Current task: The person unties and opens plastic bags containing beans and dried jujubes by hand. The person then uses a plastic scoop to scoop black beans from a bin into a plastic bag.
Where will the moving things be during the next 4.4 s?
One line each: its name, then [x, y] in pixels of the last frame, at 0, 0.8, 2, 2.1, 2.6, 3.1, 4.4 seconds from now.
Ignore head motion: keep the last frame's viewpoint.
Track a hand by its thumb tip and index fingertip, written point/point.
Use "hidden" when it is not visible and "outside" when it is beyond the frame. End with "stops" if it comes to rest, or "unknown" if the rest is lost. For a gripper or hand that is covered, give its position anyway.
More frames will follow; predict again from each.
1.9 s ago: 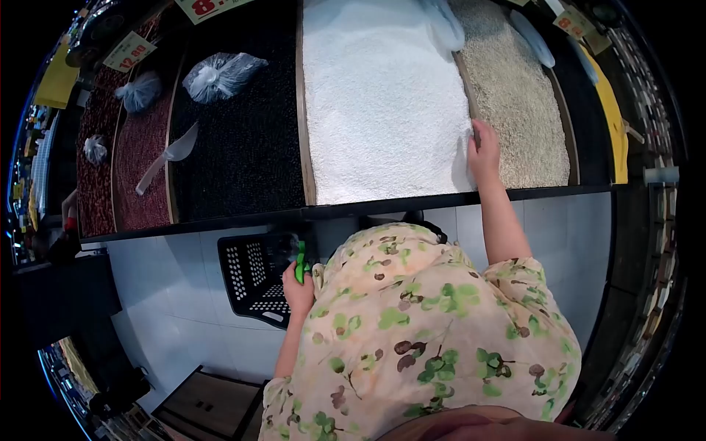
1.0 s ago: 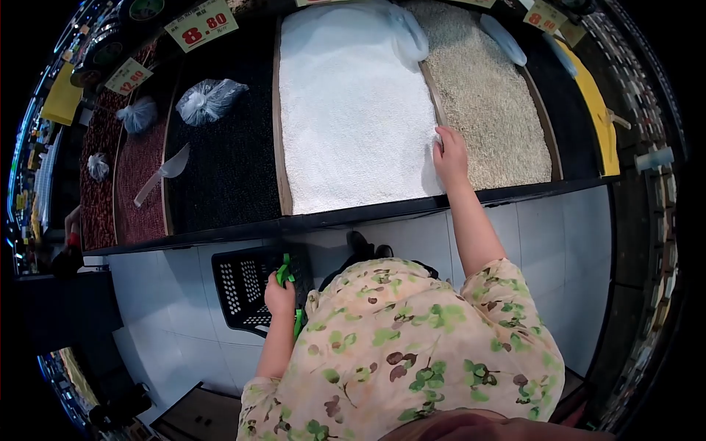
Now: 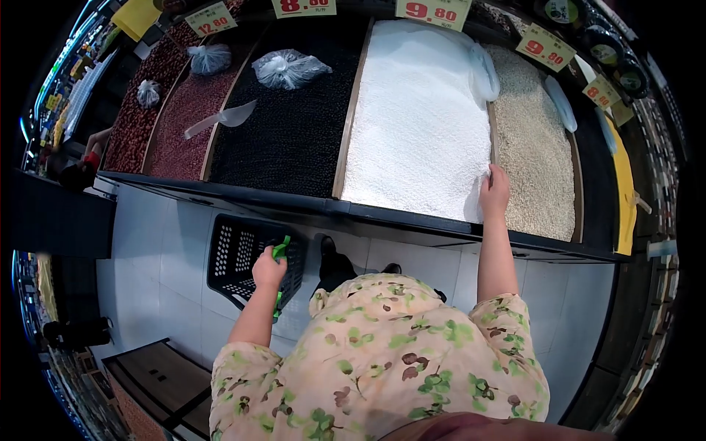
black shopping basket with green handle: [254, 259] [200, 241] [199, 229] [199, 228] [191, 225] stops
clear plastic bag for black beans: [289, 69] [289, 69] [281, 67] [276, 62] [262, 118] [274, 170] [276, 175]
left hand: [282, 259]/[272, 248] [244, 250]/[236, 238] [241, 241]/[236, 234] [241, 241]/[236, 234] [225, 204]/[226, 202] [250, 181]/[257, 164] [260, 191]/[259, 186]
right hand: [488, 178]/[492, 166] [347, 123]/[348, 109] [283, 59]/[290, 53] [280, 51]/[284, 45] [263, 108]/[262, 96] [261, 175]/[258, 165] [272, 178]/[270, 176]

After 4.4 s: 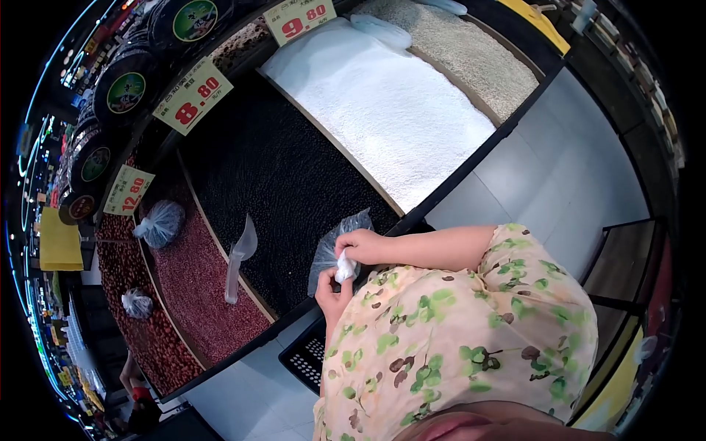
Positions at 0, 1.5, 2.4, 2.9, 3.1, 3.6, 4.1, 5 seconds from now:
clear plastic bag for black beans: [339, 251] [345, 247] [306, 249] [308, 267] [301, 268] [310, 276] [314, 269] [317, 262]
left hand: [346, 275]/[341, 272] [329, 297]/[302, 277] [273, 305]/[280, 294] [296, 309]/[308, 300] [318, 314]/[324, 308] [315, 313]/[317, 306] [298, 302]/[302, 289] [237, 283]/[220, 278]
right hand: [344, 255]/[339, 256] [339, 284]/[340, 272] [355, 198]/[345, 192] [342, 298]/[313, 297] [337, 307]/[303, 298] [349, 304]/[341, 297] [342, 309]/[323, 299] [331, 288]/[335, 274]

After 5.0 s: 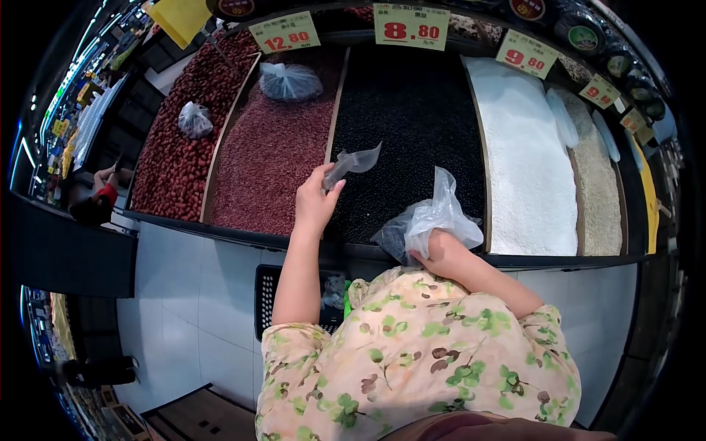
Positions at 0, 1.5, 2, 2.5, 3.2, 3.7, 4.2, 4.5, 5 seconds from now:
clear plastic bag for black beans: [428, 225] [431, 222] [444, 196] [442, 183] [411, 106] [401, 120] [401, 121] [391, 109] [404, 76]
clear plastic scoop: [351, 164] [282, 164] stops
left hand: [341, 181]/[330, 164] [280, 183]/[261, 166] [378, 241]/[370, 216] [369, 223]/[376, 221] [334, 89]/[339, 98] [340, 102]/[341, 102] [358, 154]/[353, 152] [340, 138]/[338, 141] [344, 51]/[343, 60]
right hand: [413, 253]/[422, 246] [413, 248]/[421, 244] [438, 216]/[433, 217] [456, 155]/[450, 165] [464, 73]/[455, 76] [451, 98]/[444, 101] [450, 98]/[442, 100] [451, 91]/[444, 93] [450, 87]/[441, 89]

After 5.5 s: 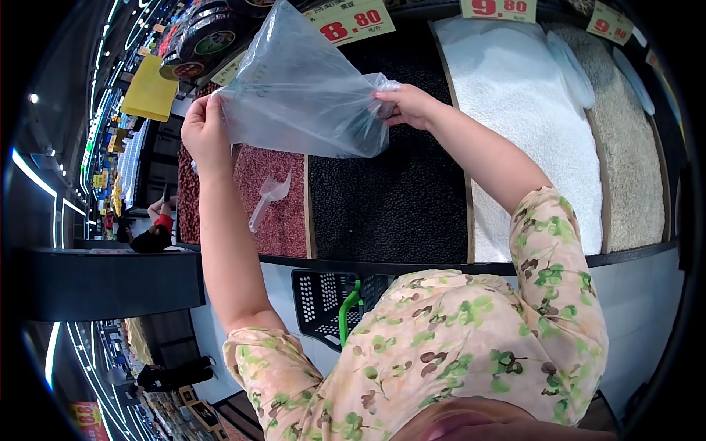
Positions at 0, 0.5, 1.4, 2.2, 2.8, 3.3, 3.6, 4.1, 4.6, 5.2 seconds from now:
black shopping basket with green handle: [335, 306] [335, 306] [335, 306] [335, 306] [335, 306] [335, 306] [335, 306] [335, 306] [323, 309] [305, 307]
clear plastic bag for black beans: [303, 97] [284, 113] [340, 184] [411, 232] [408, 254] [427, 245] [406, 243] [412, 81] [416, 65] [416, 65]
left hand: [213, 95]/[221, 97] [187, 109]/[193, 109] [332, 227]/[332, 215] [426, 304]/[418, 262] [353, 265]/[361, 254] [373, 285]/[372, 278] [335, 276]/[336, 270] [335, 291]/[332, 284] [349, 322]/[340, 316] [321, 315]/[317, 318]
right hand: [375, 93]/[369, 97] [364, 103]/[354, 111] [413, 265]/[396, 244] [439, 210]/[443, 212] [440, 276]/[430, 264] [460, 232]/[453, 227] [443, 238]/[442, 234] [453, 116]/[442, 115] [402, 146]/[399, 140] [359, 183]/[356, 174]

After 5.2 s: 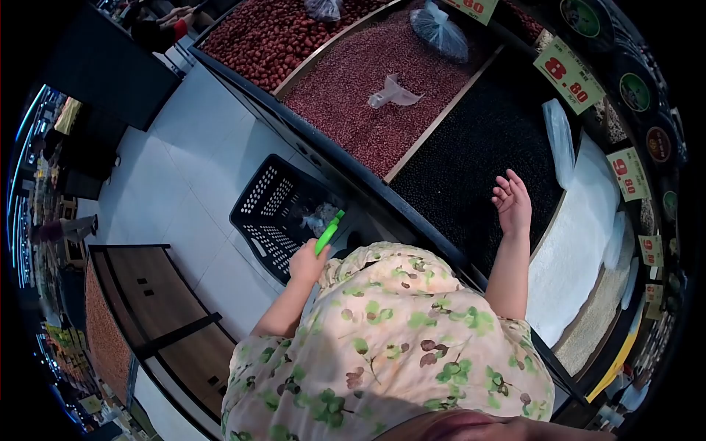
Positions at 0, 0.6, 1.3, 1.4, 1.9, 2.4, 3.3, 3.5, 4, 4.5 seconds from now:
black shopping basket with green handle: [287, 218] [261, 199] [251, 195] [251, 196] [253, 195] [257, 193] [248, 175] [242, 166] [228, 147] [222, 134]
clear plastic scoop: [394, 94] [394, 94] [396, 77] [404, 71] [495, 87] [537, 117] [534, 110] stops
left hand: [327, 247]/[317, 246] [288, 216]/[282, 216] [273, 210]/[268, 211] [273, 210]/[268, 210] [275, 213]/[269, 210] [275, 212]/[269, 212] [259, 202]/[252, 204] [249, 195]/[243, 196] [214, 186]/[210, 186] [213, 165]/[209, 165]
right hand: [513, 181]/[508, 170] [400, 144]/[415, 117] [383, 69]/[393, 60] [401, 49]/[407, 48] [531, 98]/[531, 91] [552, 120]/[556, 120] [522, 112]/[546, 112] [498, 97]/[518, 92] [420, 30]/[435, 23] [434, 20]/[452, 22]

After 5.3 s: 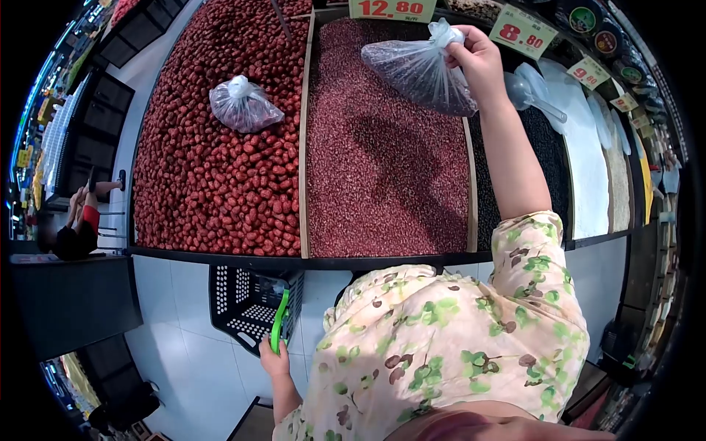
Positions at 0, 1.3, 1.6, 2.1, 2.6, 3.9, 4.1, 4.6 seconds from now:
knotted plastic bag of red beans: [424, 73] [424, 236] [421, 232] [421, 232] [420, 233] [411, 242] stops
left hand: [282, 343]/[269, 336] [427, 265]/[420, 255] [428, 262]/[422, 250] [418, 248]/[414, 244] [421, 256]/[423, 250] [306, 177]/[293, 164] stops
right hand: [447, 41]/[443, 32] [427, 256]/[421, 238] [426, 248]/[420, 236] [426, 242]/[426, 239] [425, 244]/[417, 242] [410, 136]/[401, 135] [403, 136]/[395, 135] [399, 142]/[392, 137]

